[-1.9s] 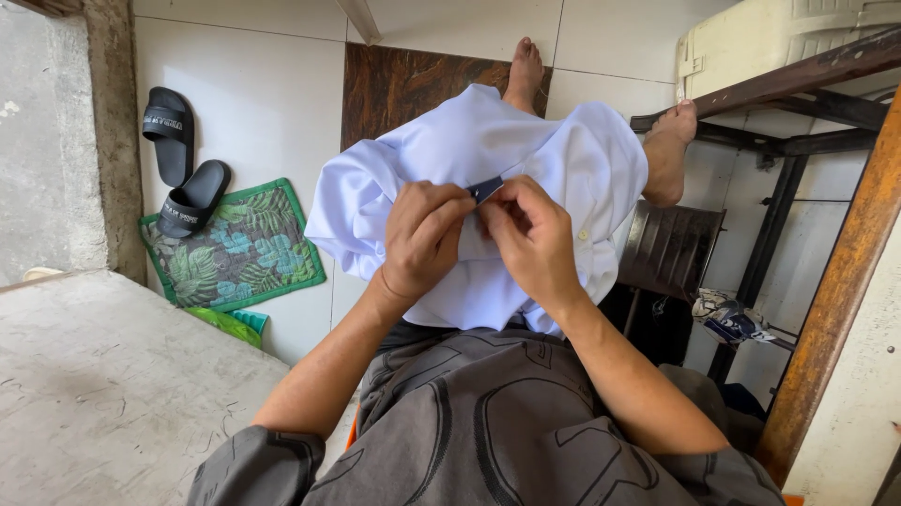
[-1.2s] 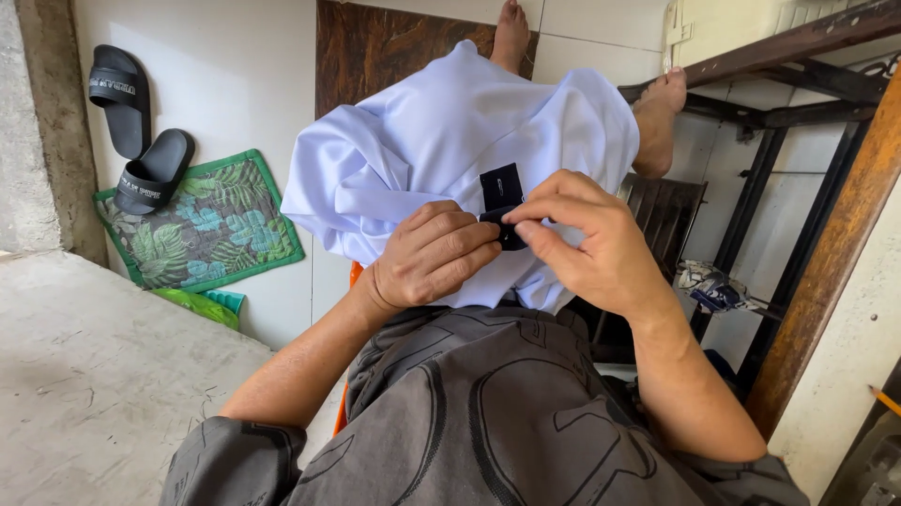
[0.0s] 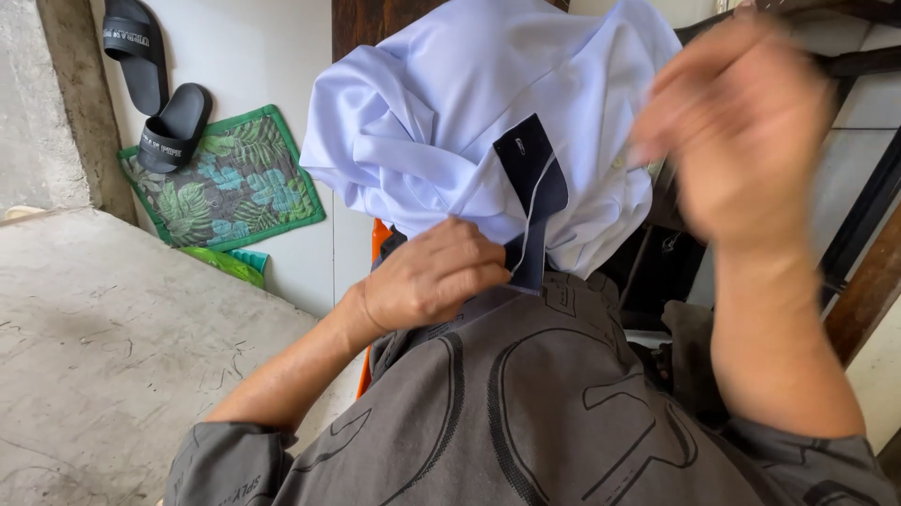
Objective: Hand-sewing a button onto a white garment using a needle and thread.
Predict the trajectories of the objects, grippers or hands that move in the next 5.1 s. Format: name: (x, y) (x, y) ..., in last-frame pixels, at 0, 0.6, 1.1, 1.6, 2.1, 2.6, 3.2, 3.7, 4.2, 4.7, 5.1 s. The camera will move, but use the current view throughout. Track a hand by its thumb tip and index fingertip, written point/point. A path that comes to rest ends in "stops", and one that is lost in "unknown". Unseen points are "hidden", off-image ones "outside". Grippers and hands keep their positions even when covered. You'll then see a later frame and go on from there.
white shirt with dark-lined cuff: (479, 141) (520, 116) (524, 114) (520, 106) (512, 110) (524, 88) (543, 88) (526, 108) (533, 95) (533, 98) (548, 76)
sewing needle with white thread: (633, 152) (514, 277) (511, 278) (526, 255) (530, 248) (547, 170) (580, 18) outside (576, 71) (569, 74) (573, 82)
left hand: (486, 273)/(500, 270) (488, 279)/(493, 272) (490, 276)/(499, 267) (505, 258)/(508, 241) (514, 255)/(514, 238) (545, 102)/(546, 60) (551, 52)/outside (535, 47)/(532, 27) (543, 54)/(546, 37) (545, 63)/(552, 45) (550, 67)/(582, 74)
right hand: (679, 87)/(676, 81) (548, 278)/(531, 270) (544, 281)/(528, 272) (533, 258)/(523, 263) (528, 255)/(523, 264) (620, 89)/(625, 55) (591, 11)/(586, 11) outside (589, 90)/(582, 87) (579, 96)/(572, 93) (572, 93)/(575, 88)

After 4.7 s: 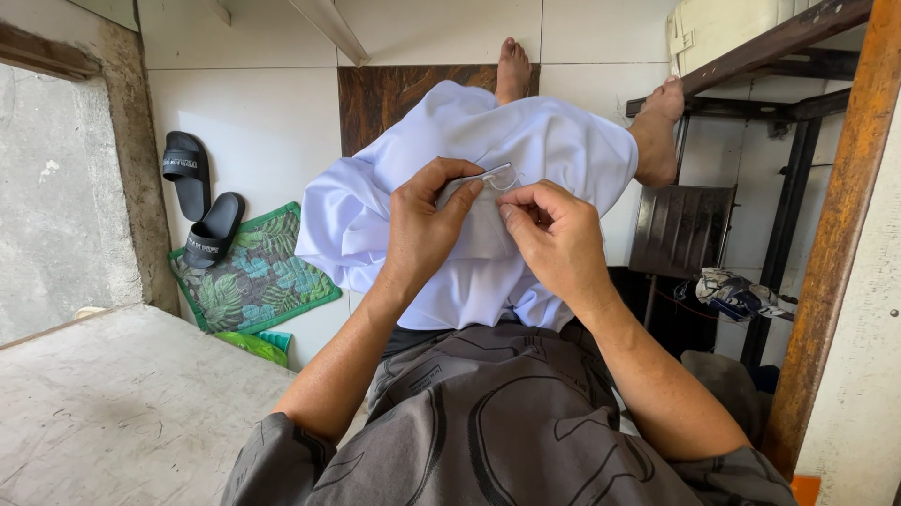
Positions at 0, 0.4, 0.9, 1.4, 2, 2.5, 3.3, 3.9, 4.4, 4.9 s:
sewing needle with white thread: (496, 195) (497, 201) (489, 227) (748, 98) (465, 331) (471, 332) (489, 315) (491, 315) (495, 313) (491, 278)
left hand: (477, 189)/(479, 178) (471, 197)/(493, 200) (484, 226)/(488, 230) (469, 252)/(472, 245) (437, 320)/(456, 329) (442, 317)/(463, 329) (463, 322)/(463, 309) (471, 322)/(469, 308) (477, 318)/(476, 304) (472, 261)/(472, 241)
right hand: (506, 210)/(500, 208) (498, 209)/(500, 205) (501, 222)/(493, 226) (768, 52)/(763, 59) (488, 316)/(479, 323) (497, 321)/(485, 330) (490, 321)/(486, 328) (488, 321)/(487, 327) (494, 318)/(487, 317) (516, 247)/(514, 227)

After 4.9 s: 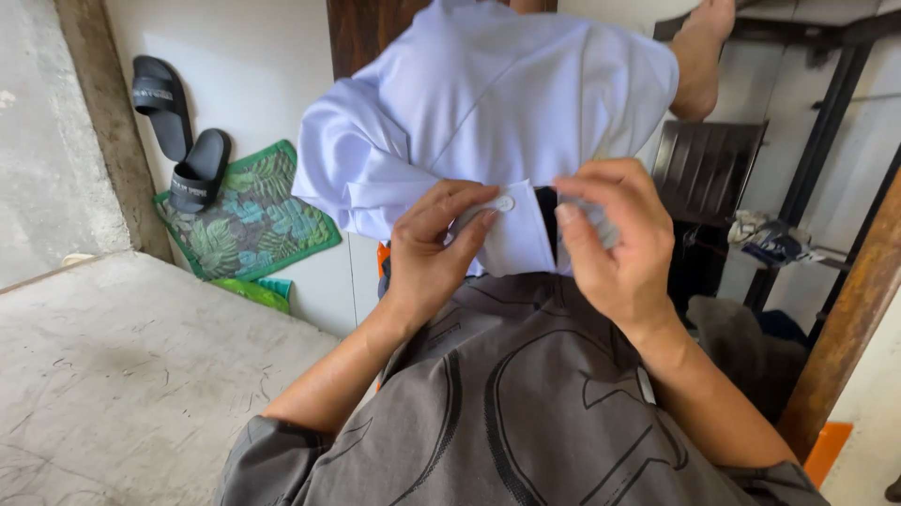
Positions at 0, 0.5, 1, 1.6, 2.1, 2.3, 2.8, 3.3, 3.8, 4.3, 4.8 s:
white shirt with dark-lined cuff: (486, 141) (485, 128) (474, 144) (499, 138) (501, 139) (502, 139) (515, 132) (512, 146) (504, 151) (516, 145) (498, 169)
sewing needle with white thread: (516, 234) (516, 179) (764, 355) (547, 164) (523, 158) (520, 161) (537, 170) (763, 83) (529, 160) (533, 198) (527, 111)
left hand: (493, 214)/(495, 190) (506, 188)/(498, 161) (491, 134)/(492, 102) (506, 140)/(505, 131) (510, 144)/(507, 138) (517, 147)/(512, 139) (533, 169)/(539, 169) (503, 173)/(505, 159) (525, 165)/(525, 154) (534, 166)/(534, 162) (463, 63)/(462, 37)
right hand: (550, 198)/(547, 173) (522, 175)/(518, 182) (858, 379)/(852, 369) (565, 158)/(554, 165) (536, 167)/(530, 173) (534, 174)/(529, 176) (553, 171)/(542, 149) (778, 74)/(768, 75) (544, 175)/(540, 157) (554, 181)/(546, 200) (534, 118)/(525, 126)

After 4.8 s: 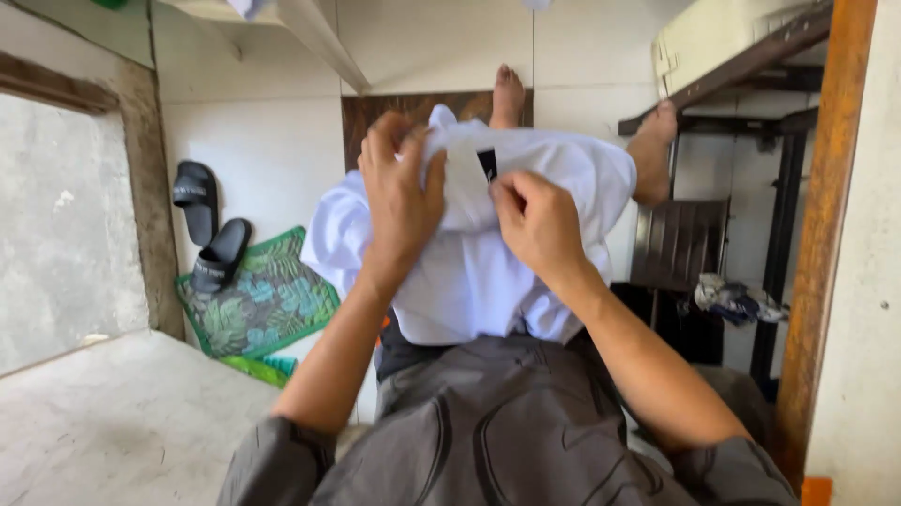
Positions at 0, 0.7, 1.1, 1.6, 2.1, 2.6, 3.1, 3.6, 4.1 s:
sewing needle with white thread: (491, 180) (461, 166) (461, 156) (458, 161) (470, 173) (480, 182) (512, 121) (464, 84) (519, 119)
left hand: (440, 148)/(437, 130) (453, 198)/(462, 192) (452, 199)/(464, 185) (451, 190)/(455, 180) (448, 170)/(457, 143) (455, 170)/(455, 161) (457, 153)/(452, 141) (469, 170)/(460, 171) (462, 150)/(453, 137)
right hand: (497, 185)/(491, 191) (469, 170)/(467, 180) (469, 157)/(467, 168) (466, 157)/(463, 170) (477, 174)/(474, 182) (491, 186)/(488, 192) (529, 117)/(524, 127) (477, 80)/(481, 93) (521, 119)/(518, 132)

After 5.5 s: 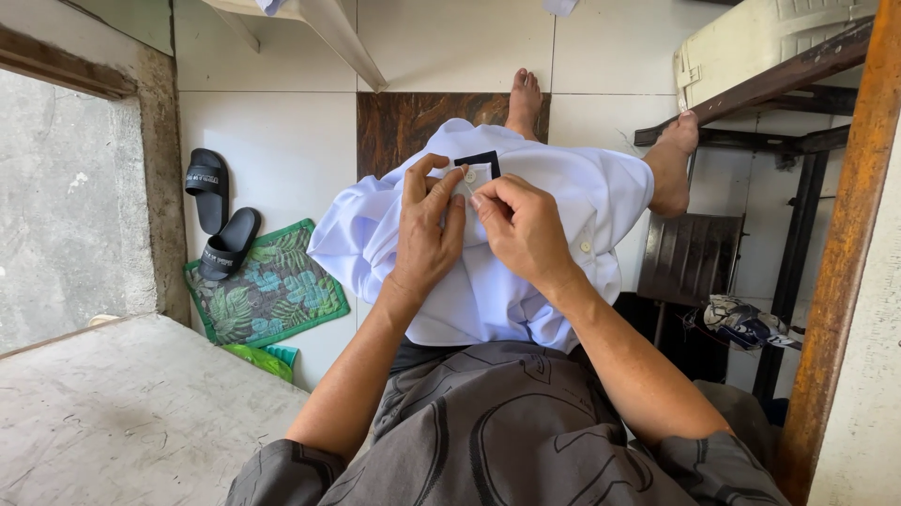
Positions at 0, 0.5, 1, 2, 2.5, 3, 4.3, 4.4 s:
sewing needle with white thread: (472, 194) (475, 192) (482, 205) (519, 149) (542, 175) (483, 198) (486, 224) (486, 227)
left hand: (458, 197)/(467, 166) (467, 194)/(471, 159) (456, 183)/(458, 183) (467, 177)/(461, 178) (468, 182)/(462, 161) (471, 221)/(480, 207) (461, 207)/(465, 203) (463, 208)/(464, 204)
right hand: (477, 195)/(475, 207) (484, 195)/(480, 203) (488, 209)/(487, 219) (517, 128)/(511, 167) (552, 180)/(540, 186) (488, 194)/(485, 199) (492, 227)/(490, 235) (489, 231)/(490, 240)

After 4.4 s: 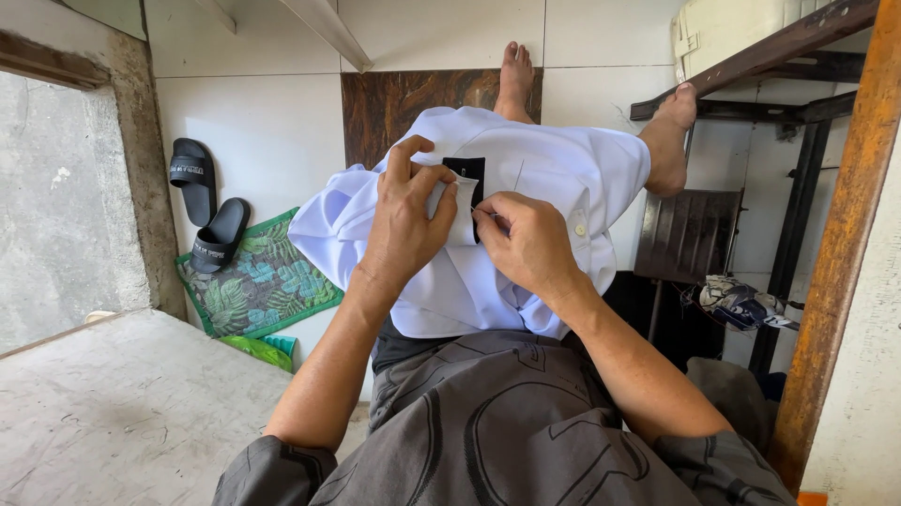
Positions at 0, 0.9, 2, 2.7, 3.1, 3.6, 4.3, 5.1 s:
sewing needle with white thread: (473, 207) (476, 162) (531, 198) (598, 176) (647, 146) (668, 186) stops
left hand: (449, 187)/(449, 183) (458, 172)/(458, 156) (501, 208)/(507, 222) (539, 180)/(549, 130) (577, 197)/(570, 202) outside/(713, 488) (621, 204)/(635, 210) (645, 177)/(639, 186)
right hand: (477, 211)/(478, 221) (489, 183)/(472, 155) (520, 201)/(504, 209) (611, 177)/(606, 202) (665, 142)/(652, 170) (704, 178)/(681, 191) (721, 184)/(694, 196) (700, 186)/(671, 206)

